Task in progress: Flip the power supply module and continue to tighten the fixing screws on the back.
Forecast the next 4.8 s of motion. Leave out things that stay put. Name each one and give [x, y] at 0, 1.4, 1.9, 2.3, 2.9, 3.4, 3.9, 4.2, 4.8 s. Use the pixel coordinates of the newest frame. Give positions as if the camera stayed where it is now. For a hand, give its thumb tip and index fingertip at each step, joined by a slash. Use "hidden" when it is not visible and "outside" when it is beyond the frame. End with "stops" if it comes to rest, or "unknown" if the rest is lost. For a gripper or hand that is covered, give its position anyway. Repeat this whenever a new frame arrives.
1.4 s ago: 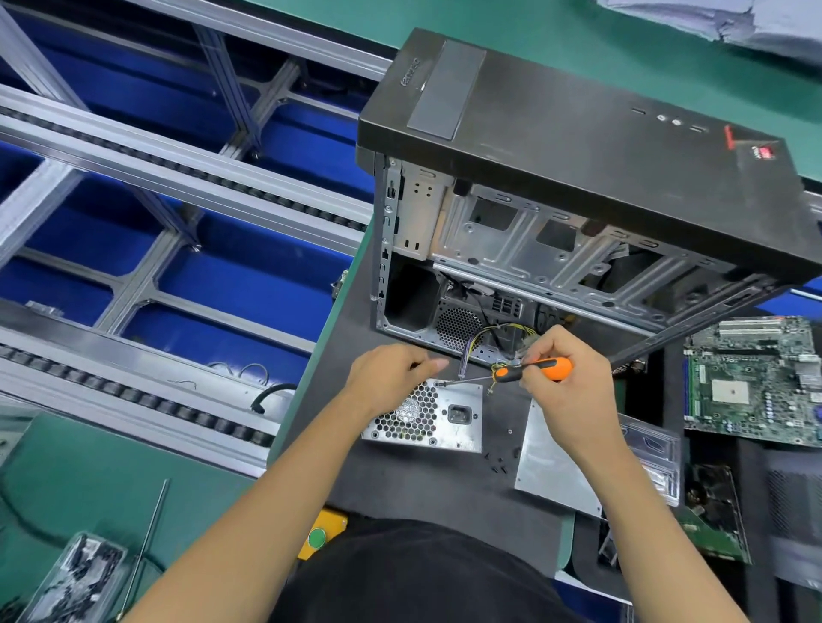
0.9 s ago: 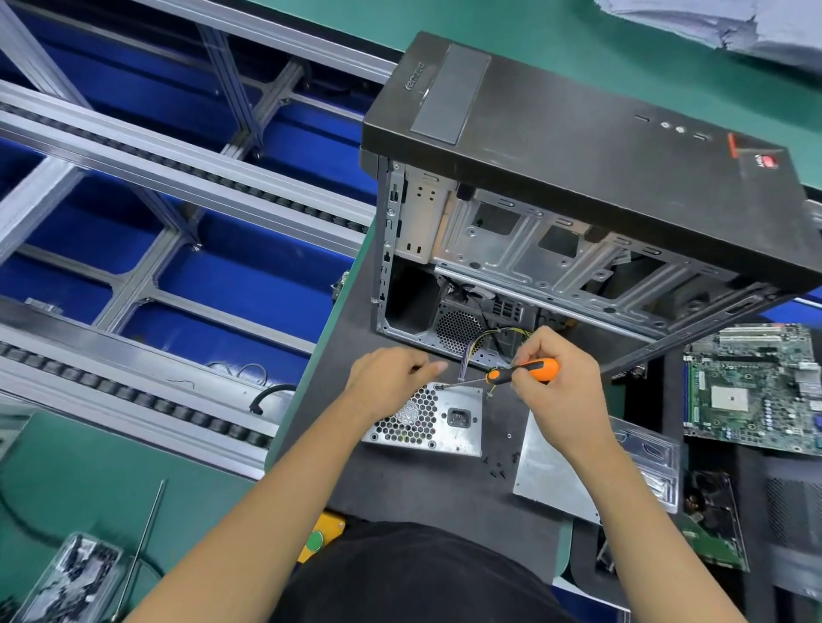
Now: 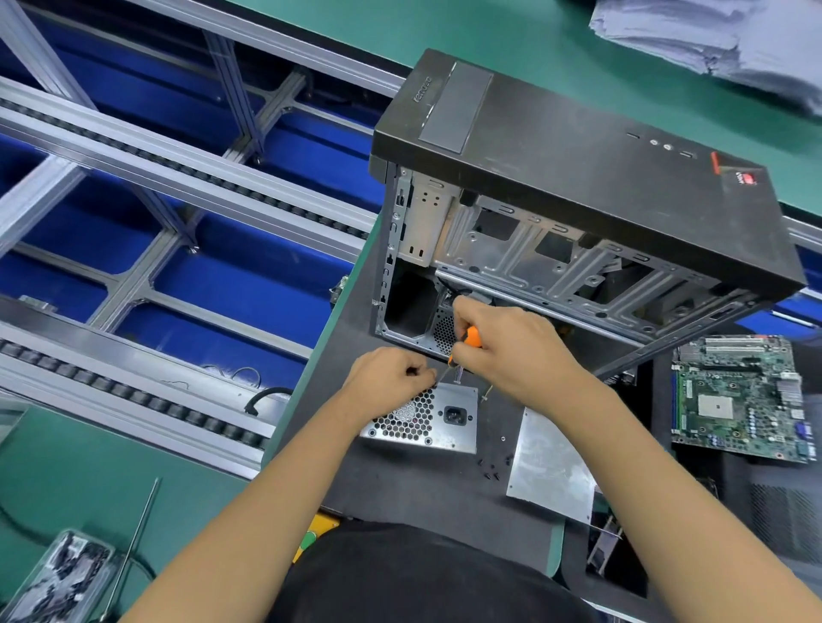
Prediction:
orange and black screwdriver: [462, 349] [438, 362] [444, 359] [444, 356] hidden hidden [458, 345] [454, 354] [446, 372]
right hand: [460, 347]/[469, 339] [430, 365]/[427, 349] [448, 341]/[442, 333] [453, 347]/[447, 340] [450, 366]/[436, 360] [447, 354]/[426, 370] [447, 348]/[443, 311] [462, 371]/[439, 380] [463, 360]/[437, 355]

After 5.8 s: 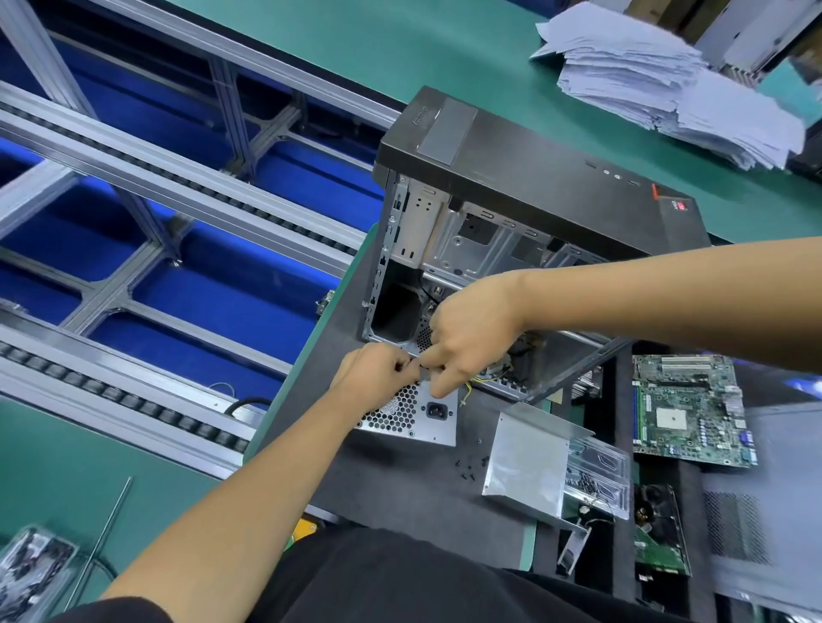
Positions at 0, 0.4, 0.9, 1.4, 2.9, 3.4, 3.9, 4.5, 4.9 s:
orange and black screwdriver: [434, 350] [440, 348] [440, 356] [430, 365] [491, 393] [503, 372] [533, 385] [473, 355] [472, 353]
left hand: [414, 366]/[391, 378] [416, 361]/[400, 379] [415, 361]/[390, 380] [414, 359]/[386, 379] [416, 383]/[411, 391] [426, 382]/[410, 393] [423, 379]/[414, 392] [424, 375]/[398, 390] [424, 374]/[394, 390]
right hand: [444, 348]/[438, 363] [435, 356]/[434, 336] [448, 341]/[453, 339] [430, 342]/[427, 339] [497, 388]/[505, 390] [501, 371]/[504, 369] [531, 382]/[537, 380] [473, 352]/[479, 350] [473, 348]/[476, 346]

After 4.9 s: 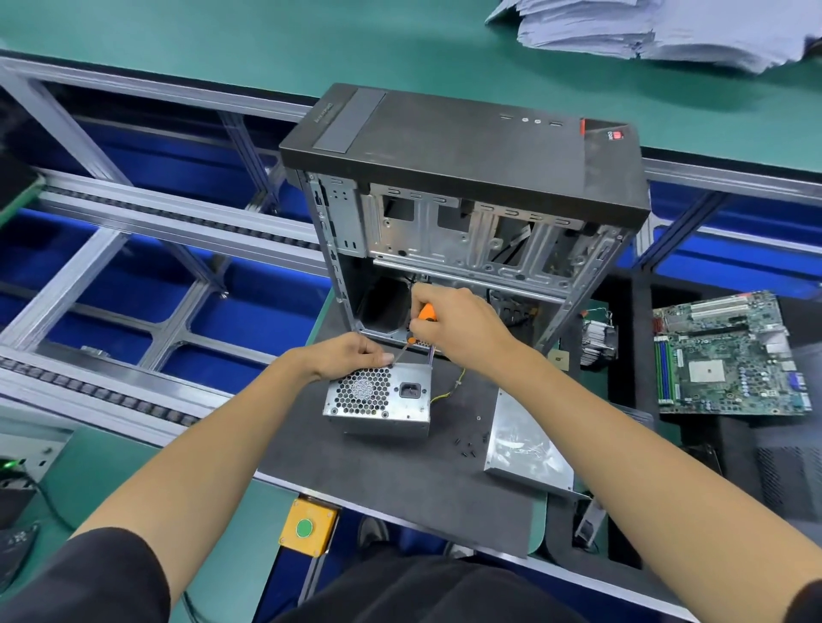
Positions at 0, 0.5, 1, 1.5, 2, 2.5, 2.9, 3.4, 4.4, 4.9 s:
orange and black screwdriver: [419, 329] [417, 328] [405, 329] [384, 328] [379, 327] [374, 326] [377, 337] [371, 338] [483, 351] [569, 407]
left hand: [396, 357]/[374, 376] [398, 357]/[374, 376] [397, 357]/[381, 374] [397, 369]/[393, 376] [399, 369]/[387, 375] [399, 368]/[392, 373] [398, 369]/[387, 372] [398, 368]/[391, 370] [416, 356]/[407, 350] [456, 443]/[465, 423]
right hand: [419, 324]/[421, 322] [416, 323]/[419, 323] [402, 328]/[407, 322] [376, 306]/[379, 303] [390, 346]/[376, 354] [377, 325]/[342, 299] [380, 328]/[376, 321] [365, 328]/[362, 327] [486, 349]/[494, 349] [569, 406]/[583, 405]

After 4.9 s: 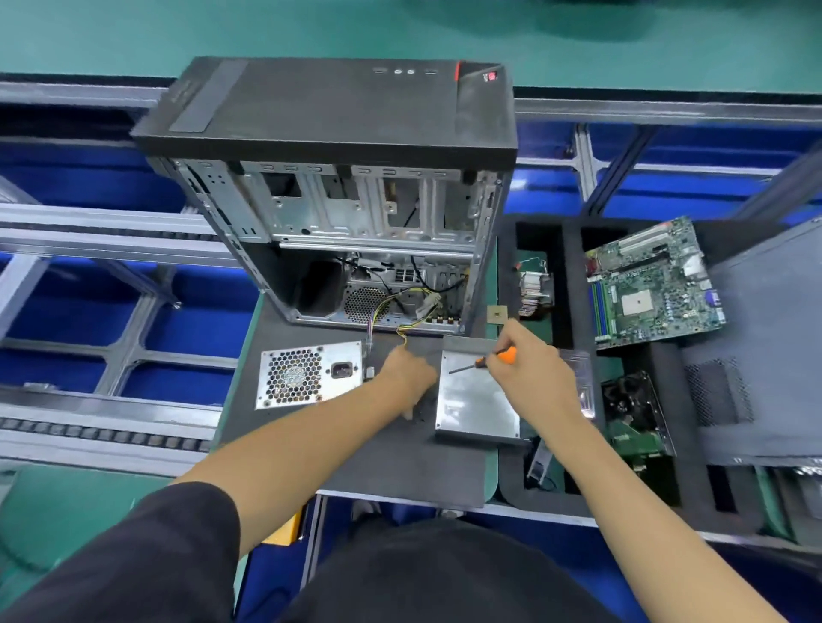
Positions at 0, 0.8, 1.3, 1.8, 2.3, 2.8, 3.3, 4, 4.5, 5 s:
orange and black screwdriver: [492, 360] [406, 320] [341, 322] [310, 347] [291, 363] [281, 360] [278, 357] [270, 362] [262, 359] [271, 358]
left hand: [402, 413]/[410, 392] [355, 355]/[347, 350] [315, 360]/[311, 356] [321, 390]/[310, 378] [330, 410]/[313, 396] [329, 407]/[316, 398] [314, 400]/[310, 392] [300, 386]/[289, 357] [294, 371]/[287, 374] [278, 357]/[271, 373]
right hand: [492, 359]/[504, 355] [414, 316]/[422, 310] [343, 318]/[351, 311] [313, 347]/[316, 333] [284, 368]/[289, 355] [278, 362]/[281, 350] [281, 362]/[279, 342] [274, 356]/[262, 348] [309, 318]/[313, 319] [313, 338]/[320, 352]

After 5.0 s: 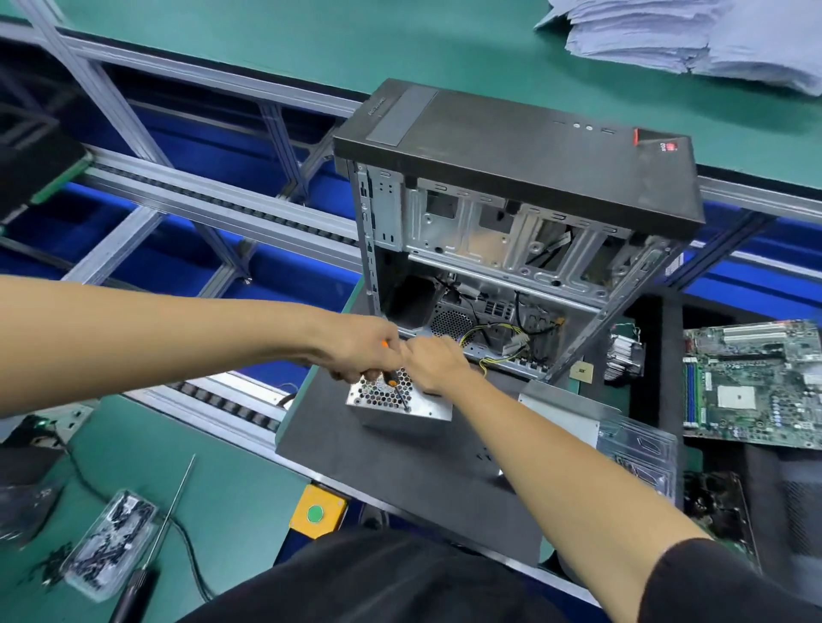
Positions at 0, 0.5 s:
orange and black screwdriver: [388, 360] [405, 380]
left hand: [395, 361]/[385, 374] [397, 384]/[400, 381]

